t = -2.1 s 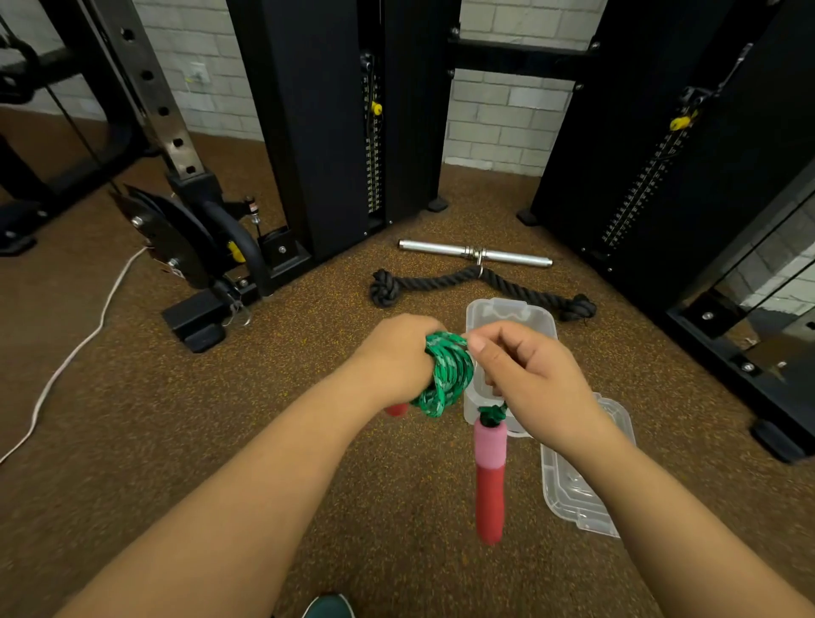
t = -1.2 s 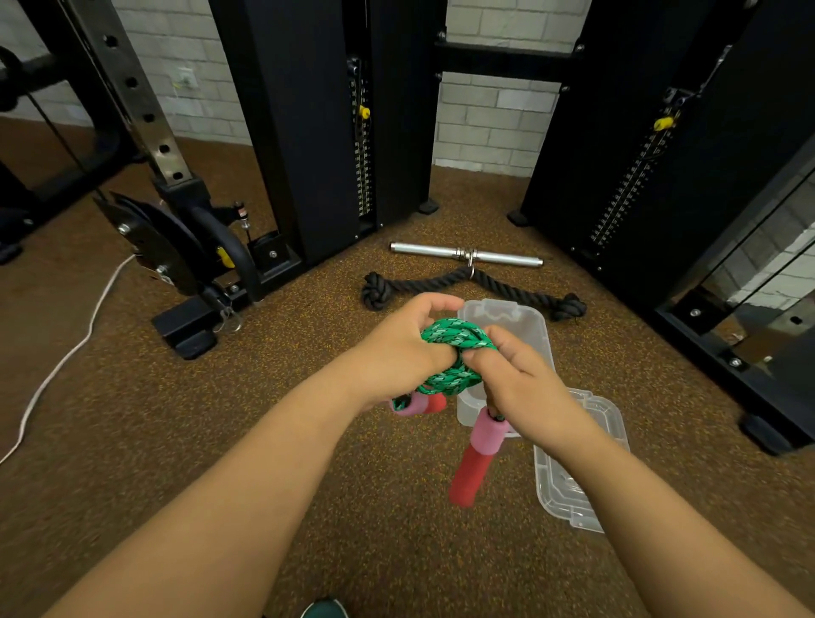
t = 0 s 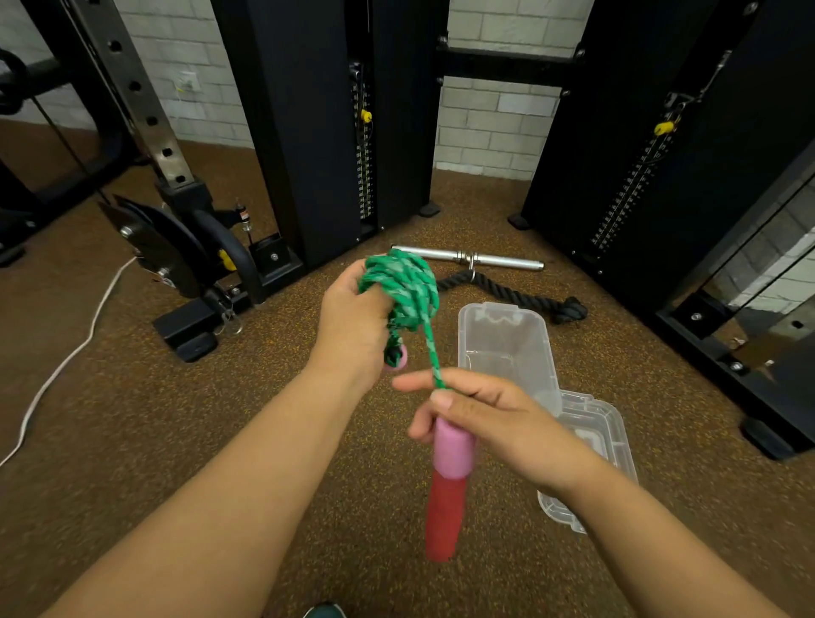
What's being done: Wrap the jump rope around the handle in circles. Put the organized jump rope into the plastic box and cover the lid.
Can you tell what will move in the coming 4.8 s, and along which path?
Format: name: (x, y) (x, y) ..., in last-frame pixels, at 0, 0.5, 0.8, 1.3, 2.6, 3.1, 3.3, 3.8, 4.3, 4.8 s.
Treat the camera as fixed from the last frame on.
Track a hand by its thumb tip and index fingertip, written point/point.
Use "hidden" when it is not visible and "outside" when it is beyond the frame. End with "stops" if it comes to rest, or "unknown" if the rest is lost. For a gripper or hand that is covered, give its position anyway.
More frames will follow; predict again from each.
green jump rope with red and pink handles: (410, 312) (420, 402) (435, 435) (458, 364) (480, 355) (467, 359) (471, 353) (481, 339) (506, 318) (498, 351)
left hand: (391, 284)/(403, 265) (457, 397)/(462, 387) (414, 400)/(453, 385) (439, 360)/(450, 322) (484, 372)/(481, 304) (465, 329)/(471, 306) (466, 323)/(473, 299) (474, 310)/(475, 297) (503, 300)/(504, 285) (496, 334)/(494, 322)
right hand: (431, 397)/(395, 379) (462, 413)/(470, 390) (452, 393)/(468, 392) (429, 395)/(449, 360) (484, 339)/(474, 340) (475, 340)/(464, 332) (455, 374)/(469, 333) (478, 410)/(473, 386) (497, 364)/(505, 353) (486, 385)/(493, 382)

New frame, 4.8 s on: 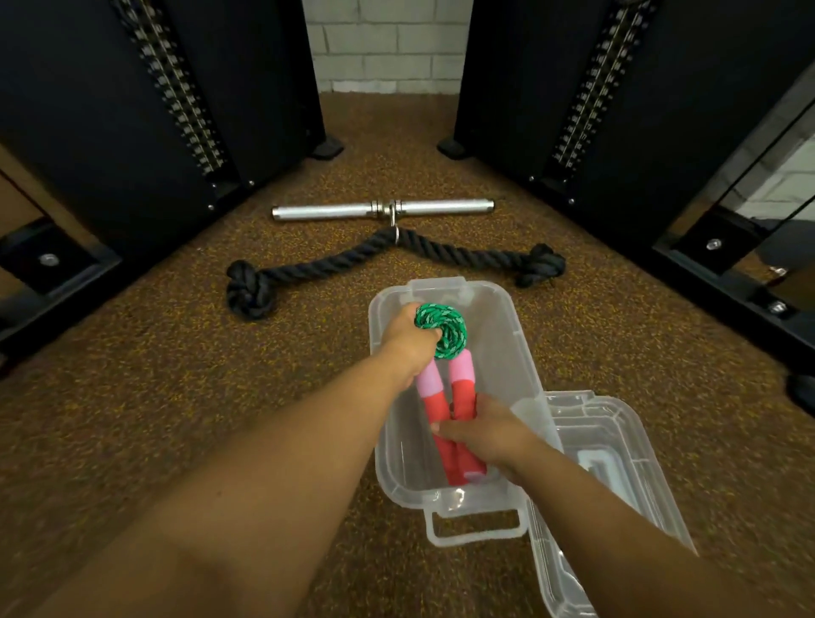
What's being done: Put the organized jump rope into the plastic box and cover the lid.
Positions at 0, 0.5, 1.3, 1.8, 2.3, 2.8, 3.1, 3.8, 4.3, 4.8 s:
green jump rope with red and pink handles: (444, 357) (449, 377) (448, 378) (433, 389) (454, 398) stops
clear plastic lid: (605, 487) (605, 487) (605, 487) (605, 487) (605, 487) (605, 487) (603, 502) (640, 604) (592, 478) (450, 373)
left hand: (436, 331)/(432, 310) (441, 356)/(442, 336) (439, 373)/(414, 346) (473, 385)/(476, 353) (626, 601)/(645, 575) outside/(564, 578) outside/(565, 588) outside (536, 569)/(523, 478) (408, 442)/(396, 388)
right hand: (430, 430)/(443, 414) (436, 441)/(459, 425) (464, 427)/(477, 407) (531, 404)/(503, 390) outside/(681, 591) (704, 617)/(703, 583) (715, 610)/(700, 611) outside outside/(715, 577) (556, 427)/(540, 403)

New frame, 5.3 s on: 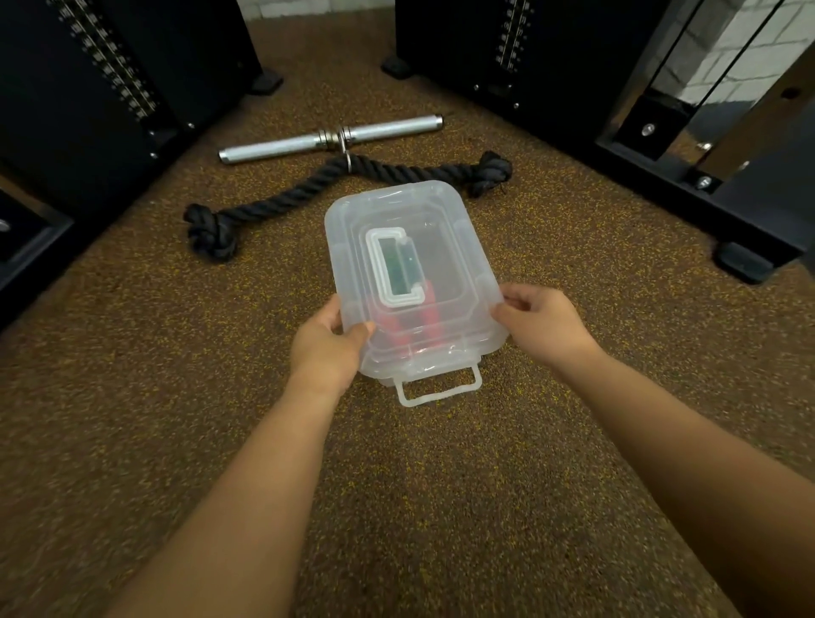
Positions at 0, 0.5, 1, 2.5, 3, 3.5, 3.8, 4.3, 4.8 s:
clear plastic lid: (414, 275) (415, 273) (416, 275) (419, 295) (427, 305) stops
left hand: (370, 322)/(355, 291) (395, 331)/(397, 278) (442, 383)/(403, 287) (410, 382)/(411, 303) (421, 272)/(383, 232) (419, 260)/(379, 212) stops
right hand: (497, 309)/(481, 295) (495, 309)/(484, 301) (490, 320)/(468, 343) (480, 404)/(456, 360) (449, 221)/(439, 216) (402, 175)/(419, 203) (400, 213)/(402, 218) (399, 211)/(396, 195) (404, 207)/(404, 195)

